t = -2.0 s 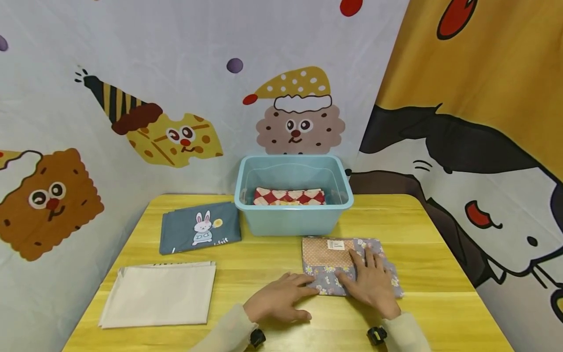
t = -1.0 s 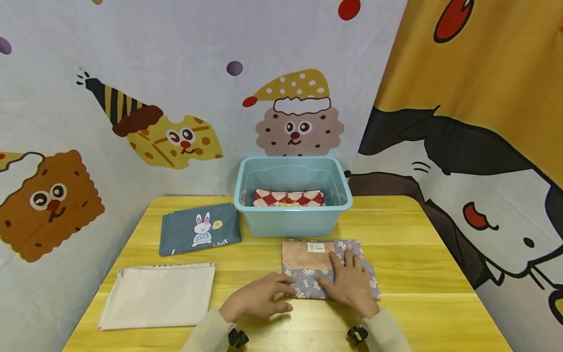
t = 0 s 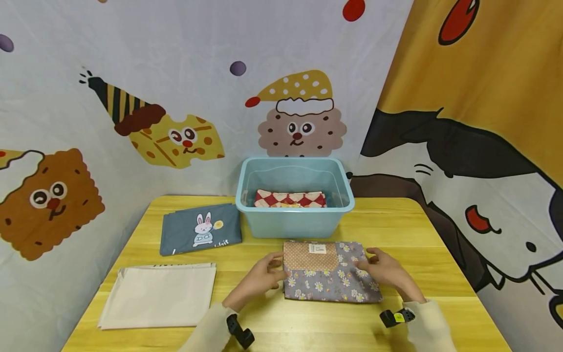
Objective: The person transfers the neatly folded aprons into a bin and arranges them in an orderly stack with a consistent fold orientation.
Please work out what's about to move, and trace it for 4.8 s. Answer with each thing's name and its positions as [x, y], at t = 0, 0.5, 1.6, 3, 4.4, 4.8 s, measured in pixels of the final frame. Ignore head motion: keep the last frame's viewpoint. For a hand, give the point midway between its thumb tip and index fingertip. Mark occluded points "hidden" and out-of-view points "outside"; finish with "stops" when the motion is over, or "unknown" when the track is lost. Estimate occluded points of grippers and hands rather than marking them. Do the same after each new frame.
purple floral apron: [329, 271] [330, 272] [324, 274] [308, 266] [298, 229] [295, 208]
left hand: [288, 263] [289, 264] [286, 269] [266, 256] [251, 216] [248, 197]
right hand: [363, 256] [367, 263] [361, 268] [352, 257] [345, 220] [342, 200]

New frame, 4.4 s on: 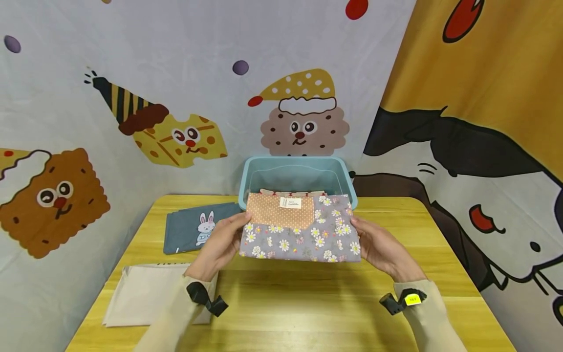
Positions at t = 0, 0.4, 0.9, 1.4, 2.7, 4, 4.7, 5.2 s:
purple floral apron: [300, 228] [297, 207] [298, 186] [297, 177] [290, 197] stops
left hand: [254, 215] [251, 196] [256, 176] [259, 167] [250, 164] [212, 204] [188, 233] [177, 255]
right hand: [348, 219] [345, 199] [344, 178] [339, 168] [332, 172] [269, 219] [235, 252] [215, 277]

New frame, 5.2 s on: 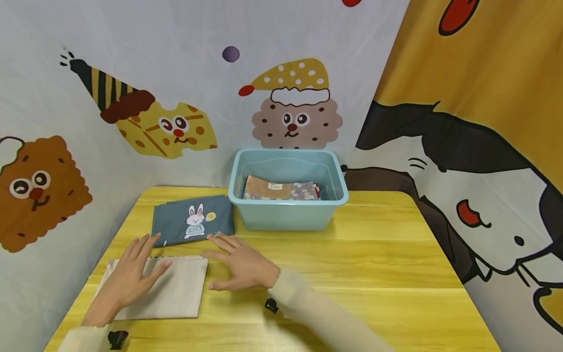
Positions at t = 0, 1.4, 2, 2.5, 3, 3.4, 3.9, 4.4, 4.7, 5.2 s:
cream folded apron: [158, 288] [163, 287] [181, 284] [199, 281] [214, 279] [225, 277] [239, 274] [252, 273] [260, 272] [273, 272]
left hand: [165, 249] [171, 280] [189, 277] [206, 277] [219, 273] [231, 271] [245, 269] [257, 267] [265, 267] [277, 268]
right hand: [204, 272] [202, 300] [222, 291] [241, 287] [254, 286] [266, 285] [276, 279] [287, 277] [295, 275] [308, 276]

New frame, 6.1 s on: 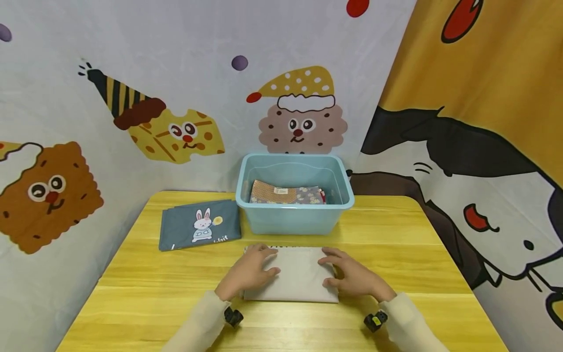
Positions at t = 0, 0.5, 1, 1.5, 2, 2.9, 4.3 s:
cream folded apron: [290, 275] [288, 274] [287, 274] [288, 274] [290, 274] [287, 269] [291, 247]
left hand: [279, 262] [255, 250] [245, 260] [245, 261] [250, 266] [247, 256] [245, 232]
right hand: [323, 273] [330, 260] [330, 261] [329, 261] [330, 264] [328, 260] [336, 237]

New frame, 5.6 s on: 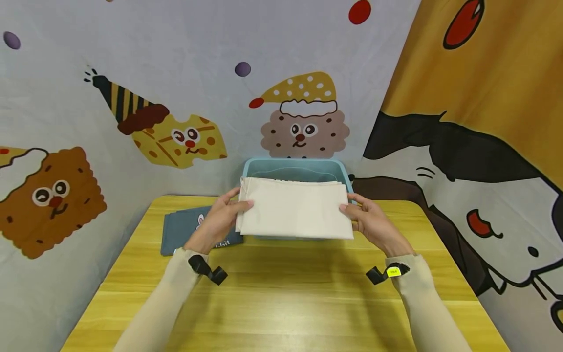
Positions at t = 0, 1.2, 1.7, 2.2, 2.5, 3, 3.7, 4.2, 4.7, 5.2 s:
cream folded apron: [294, 208] [295, 181] [293, 176] [292, 200] stops
left hand: [251, 193] [256, 168] [257, 165] [251, 162] [251, 165] [249, 174] [228, 189] [210, 198] [193, 206] [184, 214]
right hand: [341, 200] [336, 171] [333, 168] [337, 168] [332, 171] [316, 178] [291, 196] [264, 209] [237, 226] [212, 248]

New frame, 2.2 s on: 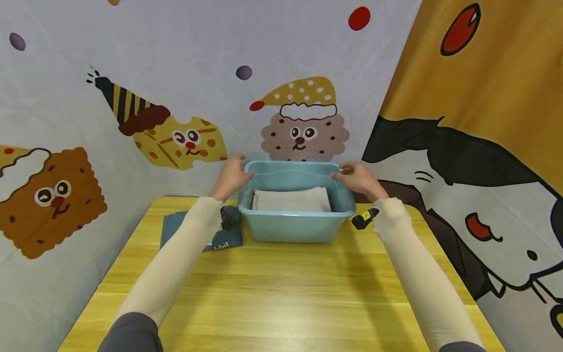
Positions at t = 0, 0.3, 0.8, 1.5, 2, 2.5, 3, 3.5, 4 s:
blue bunny apron: [216, 237] [216, 237] [216, 237] [216, 237] [216, 237] [216, 237] [216, 237] [204, 230] [203, 232]
left hand: [251, 164] [251, 167] [249, 176] [228, 191] [210, 199] [192, 207] [183, 216] [184, 224] [185, 230]
right hand: [336, 170] [331, 173] [315, 181] [291, 198] [264, 211] [237, 227] [212, 249] [214, 259] [218, 261]

